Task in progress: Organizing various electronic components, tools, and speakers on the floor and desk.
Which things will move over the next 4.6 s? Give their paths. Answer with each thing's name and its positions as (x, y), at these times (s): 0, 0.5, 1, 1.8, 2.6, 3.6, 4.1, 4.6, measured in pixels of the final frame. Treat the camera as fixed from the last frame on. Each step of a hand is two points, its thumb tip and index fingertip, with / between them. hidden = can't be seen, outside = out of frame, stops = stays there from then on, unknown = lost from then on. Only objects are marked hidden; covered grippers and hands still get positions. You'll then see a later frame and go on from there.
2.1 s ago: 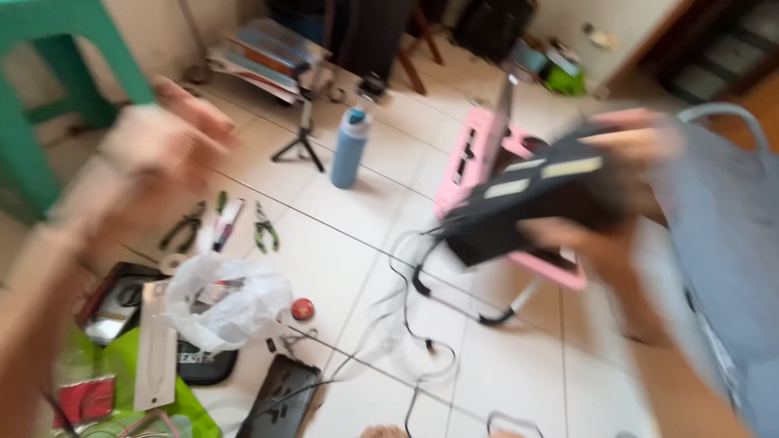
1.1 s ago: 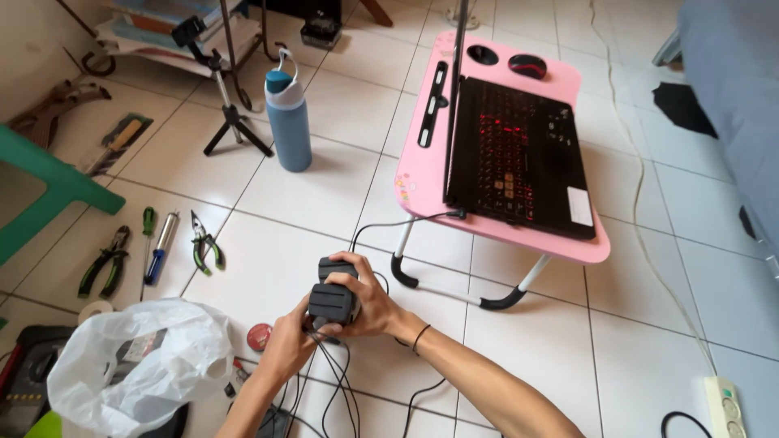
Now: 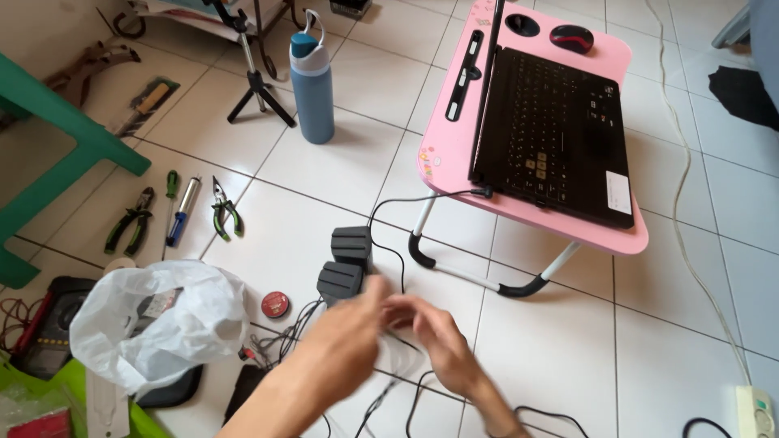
speaker cable with USB and audio plugs: (383, 383) (468, 366) (491, 369) (501, 344) (499, 308) (510, 302) stops
left hand: (365, 339)/(364, 286) (459, 296)/(477, 267) (495, 313)/(494, 301) (526, 281)/(527, 278) (538, 226)/(526, 225) (542, 212)/(522, 223) (539, 211)/(520, 222) (521, 273)/(505, 256)
right hand: (410, 294)/(386, 289) (504, 291)/(485, 301) (536, 296)/(526, 297) (547, 294)/(535, 290) (561, 254)/(554, 245) (567, 236)/(563, 242) stops

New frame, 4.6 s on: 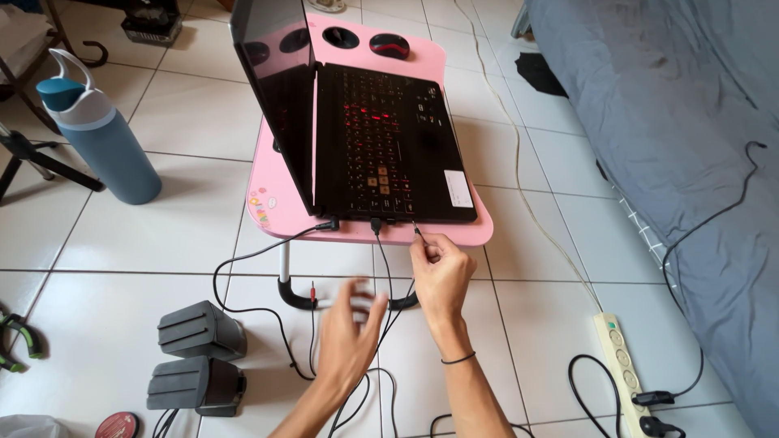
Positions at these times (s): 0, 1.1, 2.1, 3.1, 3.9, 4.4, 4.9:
speaker cable with USB and audio plugs: (387, 322) (386, 326) (328, 413) (329, 432) outside outside (326, 433)
black laptop charger cable: (296, 365) (296, 365) (296, 365) (296, 365) (296, 365) (296, 365) (359, 310)
left hand: (384, 293)/(366, 277) (369, 378)/(373, 382) outside outside outside outside outside
right hand: (416, 236)/(419, 243) (412, 229)/(421, 232) outside (342, 379)/(334, 383) outside outside/(353, 431) (380, 337)/(372, 316)

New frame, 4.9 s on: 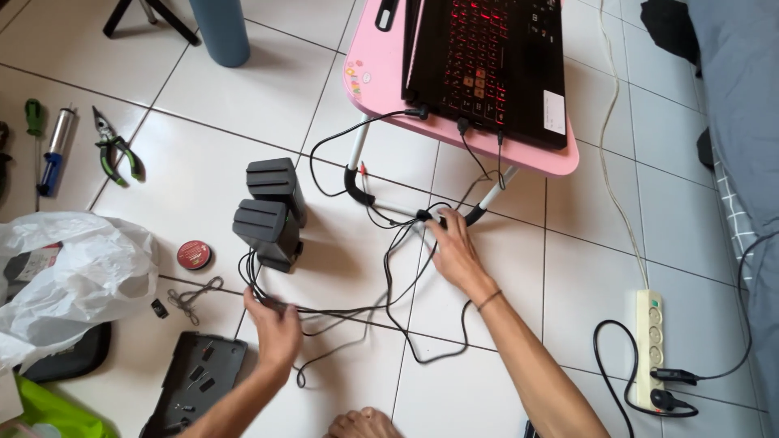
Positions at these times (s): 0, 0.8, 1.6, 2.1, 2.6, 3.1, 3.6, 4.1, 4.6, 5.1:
speaker cable with USB and audio plugs: (365, 310) (408, 297) (446, 195) (398, 202) (389, 174) (384, 167) (393, 157) (379, 189) (350, 216) (343, 214)
black laptop charger cable: (421, 218) (405, 213) (412, 210) (420, 244) (404, 235) (402, 257) (385, 261) (386, 257) (375, 261) (373, 267)
left hand: (286, 307)/(258, 295) (335, 382)/(363, 366) (383, 247)/(393, 207) (353, 264)/(369, 252) (373, 286)/(379, 240) (372, 251)/(368, 228) (378, 194)/(371, 191) (363, 264)/(360, 246) (344, 250)/(346, 225) (348, 251)/(356, 232)
right hand: (433, 248)/(431, 228) (406, 246)/(413, 237) (420, 324)/(435, 296) (462, 375)/(473, 369) (437, 235)/(427, 240) (468, 287)/(443, 287) (432, 126)/(438, 99) (423, 142)/(419, 127) (359, 199)/(355, 186) (369, 231)/(374, 214)

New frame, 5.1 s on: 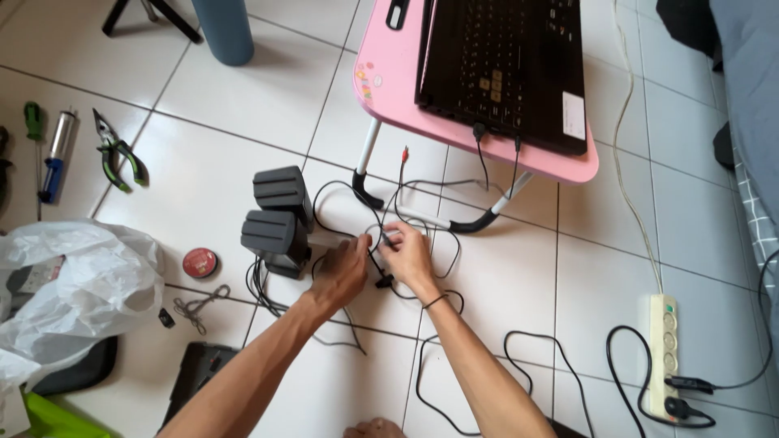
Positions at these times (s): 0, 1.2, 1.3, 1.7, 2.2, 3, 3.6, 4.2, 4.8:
speaker cable with USB and audio plugs: (365, 243) (422, 210) (425, 251) stops
black laptop charger cable: (385, 280) (539, 271) (542, 230) (440, 268) (458, 239) (434, 134) (427, 129) (418, 124) (332, 125)
left hand: (360, 264)/(369, 245) (382, 243)/(383, 228) (403, 256)/(397, 250) (435, 243)/(453, 261) (471, 223)/(460, 251) (422, 130)/(401, 127) (417, 125)/(403, 114) (400, 123)/(397, 101) (117, 283)/(116, 267)
right hand: (382, 244)/(387, 227) (665, 312)/(644, 320) (702, 306)/(673, 315) outside (515, 231)/(508, 204) (475, 133)/(478, 155) (464, 133)/(470, 149) (464, 131)/(477, 116) (235, 360)/(239, 335)

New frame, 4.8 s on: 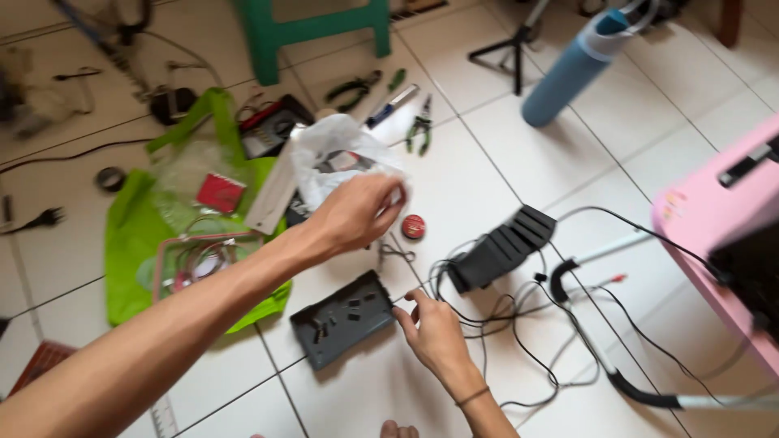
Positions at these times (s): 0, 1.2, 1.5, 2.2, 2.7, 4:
white plastic bag: (343, 164) (343, 164) (368, 165) (480, 94) (484, 105) (477, 107)
green tote bag: (189, 231) (189, 231) (189, 231) (189, 231) (189, 231) (202, 242)
long flat beige package: (275, 189) (275, 189) (275, 189) (275, 189) (275, 189) (236, 162)
left hand: (397, 211)/(402, 201) (364, 242)/(374, 226) (358, 162)/(349, 152) (431, 113)/(434, 103) (417, 152)/(418, 131) (154, 212)/(129, 198)
right hand: (398, 311)/(407, 297) (376, 230)/(383, 221) (401, 198)/(410, 204) (555, 77)/(536, 77) (523, 103)/(535, 76) (305, 178)/(282, 141)

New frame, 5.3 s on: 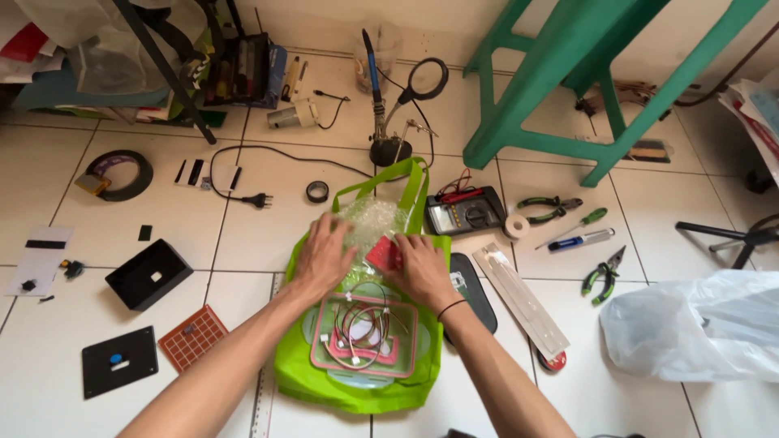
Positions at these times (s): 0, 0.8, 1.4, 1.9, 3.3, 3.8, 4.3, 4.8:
bubble wrap with red packet: (371, 241) (383, 251) (383, 250) (391, 254) (413, 222) stops
black zip case: (470, 292) (470, 292) (454, 282) (536, 259) (664, 172) stops
green and black combination pliers: (549, 208) (549, 208) (549, 208) (549, 208) (565, 188) (562, 186) (556, 178) (555, 188)
green-handled screwdriver: (583, 223) (583, 223) (583, 223) (583, 223) (575, 197) (577, 193) (573, 180) (568, 181)
blue and silver desoldering pump: (582, 240) (582, 240) (582, 240) (582, 240) (601, 201) (601, 191) stops
green and black needle-nose pliers: (605, 275) (605, 275) (605, 275) (605, 275) (605, 275) (629, 231) (604, 210) (608, 204)
multimeter with red leads: (465, 211) (465, 211) (465, 211) (465, 211) (465, 211) (465, 211) (465, 211) (458, 189)
white tape roll: (517, 226) (517, 226) (517, 226) (517, 226) (517, 226) (517, 226) (517, 226) (505, 213)
left hand: (360, 252)/(351, 236) (369, 248)/(363, 238) (380, 263)/(391, 233) (377, 268)/(390, 238) (562, 214)/(565, 204) (576, 231)/(589, 200) (566, 224)/(582, 191) (474, 207)/(496, 155)
right hand: (385, 272)/(395, 233) (401, 249)/(400, 237) (451, 292)/(485, 266) (561, 261)/(555, 271) (570, 241)/(573, 228) (590, 237)/(608, 212) (601, 233)/(608, 207) (513, 219)/(520, 193)

